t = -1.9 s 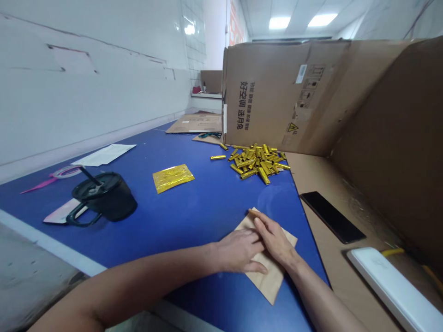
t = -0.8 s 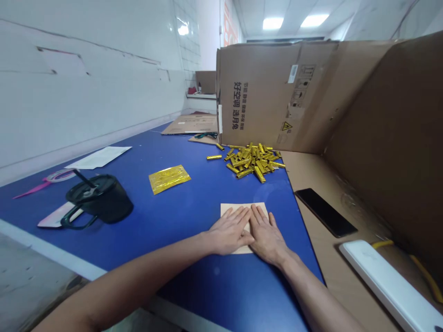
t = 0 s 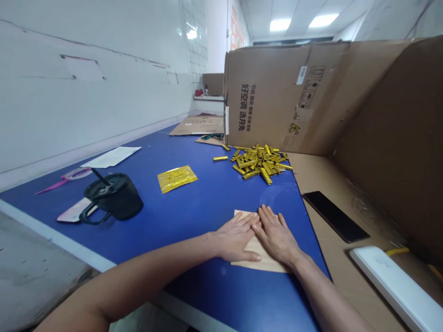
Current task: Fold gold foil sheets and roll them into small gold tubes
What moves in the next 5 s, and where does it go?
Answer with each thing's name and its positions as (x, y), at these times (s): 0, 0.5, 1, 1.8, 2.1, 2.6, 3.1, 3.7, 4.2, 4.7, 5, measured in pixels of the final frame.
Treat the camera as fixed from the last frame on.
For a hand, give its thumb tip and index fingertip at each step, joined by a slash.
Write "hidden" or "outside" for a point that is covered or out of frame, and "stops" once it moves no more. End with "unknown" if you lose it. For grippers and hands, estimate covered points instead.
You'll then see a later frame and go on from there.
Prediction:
tan-backed gold foil sheet: (260, 242) (260, 240) (263, 241) (253, 235) (249, 216) (256, 229) (256, 234) (256, 236) stops
crinkled gold foil sheet: (177, 178) (177, 178) (177, 178) (177, 178) (177, 178) (177, 178) (177, 178) (177, 178) (146, 186) (149, 186) (151, 186)
pile of small gold tubes: (258, 162) (258, 162) (258, 162) (258, 162) (258, 162) (258, 162) (257, 160) (227, 161) (167, 164) (170, 165) (170, 165)
left hand: (261, 261)/(263, 222) (268, 251)/(262, 216) (269, 267)/(265, 229) (238, 220)/(237, 200) (234, 204)/(231, 187) (257, 236)/(261, 220) (277, 188)/(280, 171) (252, 167)/(247, 160) (197, 164)/(191, 160) (184, 179)/(164, 180) (177, 192)/(160, 189)
right hand: (253, 225)/(258, 210) (259, 227)/(260, 210) (275, 217)/(277, 206) (252, 227)/(255, 212) (252, 227)/(250, 227) (258, 222)/(251, 220) (254, 226)/(250, 215) stops

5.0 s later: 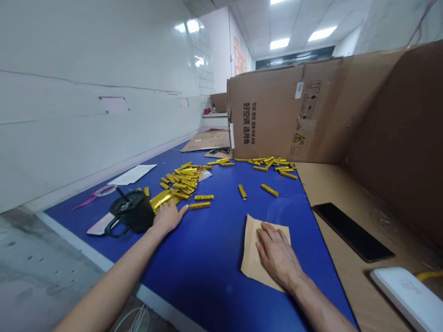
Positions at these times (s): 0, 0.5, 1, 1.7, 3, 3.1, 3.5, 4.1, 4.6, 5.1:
crinkled gold foil sheet: (164, 201) (164, 207) (179, 216) (185, 214) (221, 211) (218, 210) (226, 216) stops
left hand: (188, 205)/(173, 203) (188, 206)/(180, 207) (223, 220)/(218, 214) (203, 183)/(199, 182) (244, 201)/(245, 196) (239, 195)/(237, 190) (261, 217)/(257, 202) (274, 268)/(267, 232) (272, 273)/(266, 236) (261, 278)/(264, 241)
right hand: (260, 242)/(257, 231) (260, 241)/(257, 231) (260, 241)/(257, 231) (260, 240)/(256, 230) (261, 240)/(261, 225) (261, 240)/(261, 225) (262, 239)/(262, 223) (264, 241)/(265, 223) (288, 231)/(295, 221) (261, 248)/(263, 229)

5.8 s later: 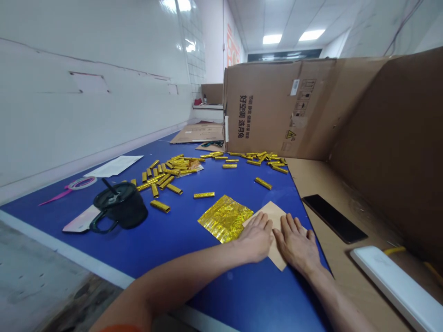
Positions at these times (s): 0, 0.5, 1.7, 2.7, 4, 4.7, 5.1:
tan-backed gold foil sheet: (273, 233) (283, 236) (280, 233) (269, 235) (270, 241) stops
crinkled gold foil sheet: (226, 219) (225, 210) stops
pile of small gold tubes: (168, 173) (168, 173) (168, 173) (168, 173) (154, 171) (151, 173) (153, 175)
left hand: (275, 239)/(273, 224) (271, 245)/(276, 226) (285, 265)/(286, 243) (275, 201)/(280, 192) (206, 165)/(199, 164) (175, 177)/(175, 176) (272, 235)/(271, 212)
right hand: (279, 230)/(284, 218) (257, 232)/(257, 217) (253, 230)/(251, 219) (271, 223)/(273, 211) (270, 225)/(272, 212) (271, 225)/(272, 212) (274, 227)/(272, 213)

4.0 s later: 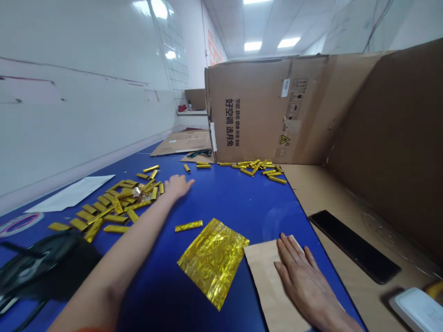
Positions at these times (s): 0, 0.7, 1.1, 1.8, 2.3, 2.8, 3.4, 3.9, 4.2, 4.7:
tan-backed gold foil sheet: (280, 286) (277, 282) (281, 282) (292, 285) (284, 270) (280, 253) (270, 250) (282, 258) (282, 258) (278, 245)
left hand: (192, 184)/(184, 182) (150, 205)/(151, 203) (286, 289)/(278, 247) outside/(286, 281) (278, 273)/(276, 261) (258, 244)/(274, 233) (273, 256)/(284, 241) (278, 262)/(273, 234) (276, 274)/(268, 238) (265, 256)/(263, 253)
right hand: (278, 262)/(277, 240) (279, 262)/(276, 241) (283, 265)/(277, 241) (277, 266)/(268, 248) (287, 260)/(276, 243) (296, 258)/(287, 241) (295, 261)/(284, 239) (275, 260)/(276, 237) (275, 262)/(277, 237) (275, 264)/(272, 240)

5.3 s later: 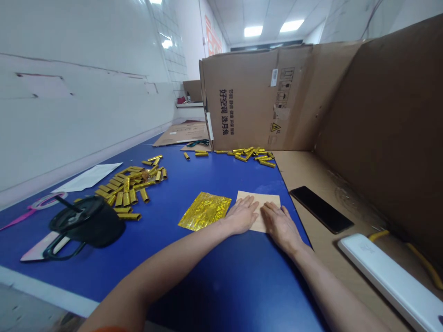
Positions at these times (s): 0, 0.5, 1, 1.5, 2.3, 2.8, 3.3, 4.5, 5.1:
left hand: (257, 214)/(259, 203) (261, 219)/(258, 202) (250, 238)/(248, 204) (242, 208)/(244, 207) (242, 203)/(245, 203) (243, 207)/(244, 205) (245, 211)/(241, 205) (246, 213)/(247, 201) (240, 204)/(240, 192)
right hand: (267, 217)/(260, 207) (255, 220)/(254, 205) (264, 235)/(265, 207) (271, 210)/(271, 215) (274, 201)/(276, 207) (276, 210)/(276, 213) (274, 207)/(277, 211) (274, 203)/(276, 200) (275, 201)/(277, 209)

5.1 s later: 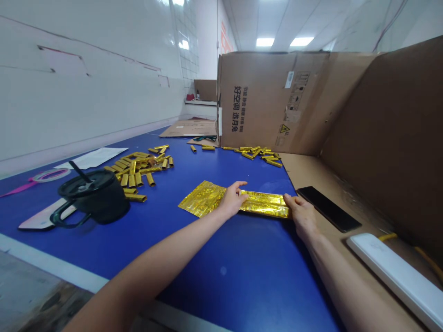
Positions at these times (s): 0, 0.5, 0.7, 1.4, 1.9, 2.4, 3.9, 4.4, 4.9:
tan-backed gold foil sheet: (264, 204) (266, 204) (266, 206) (264, 212) (263, 213) (261, 209) (261, 204) stops
left hand: (247, 196)/(247, 184) (247, 195)/(252, 183) (247, 197)/(252, 186) (293, 263)/(280, 217) unknown

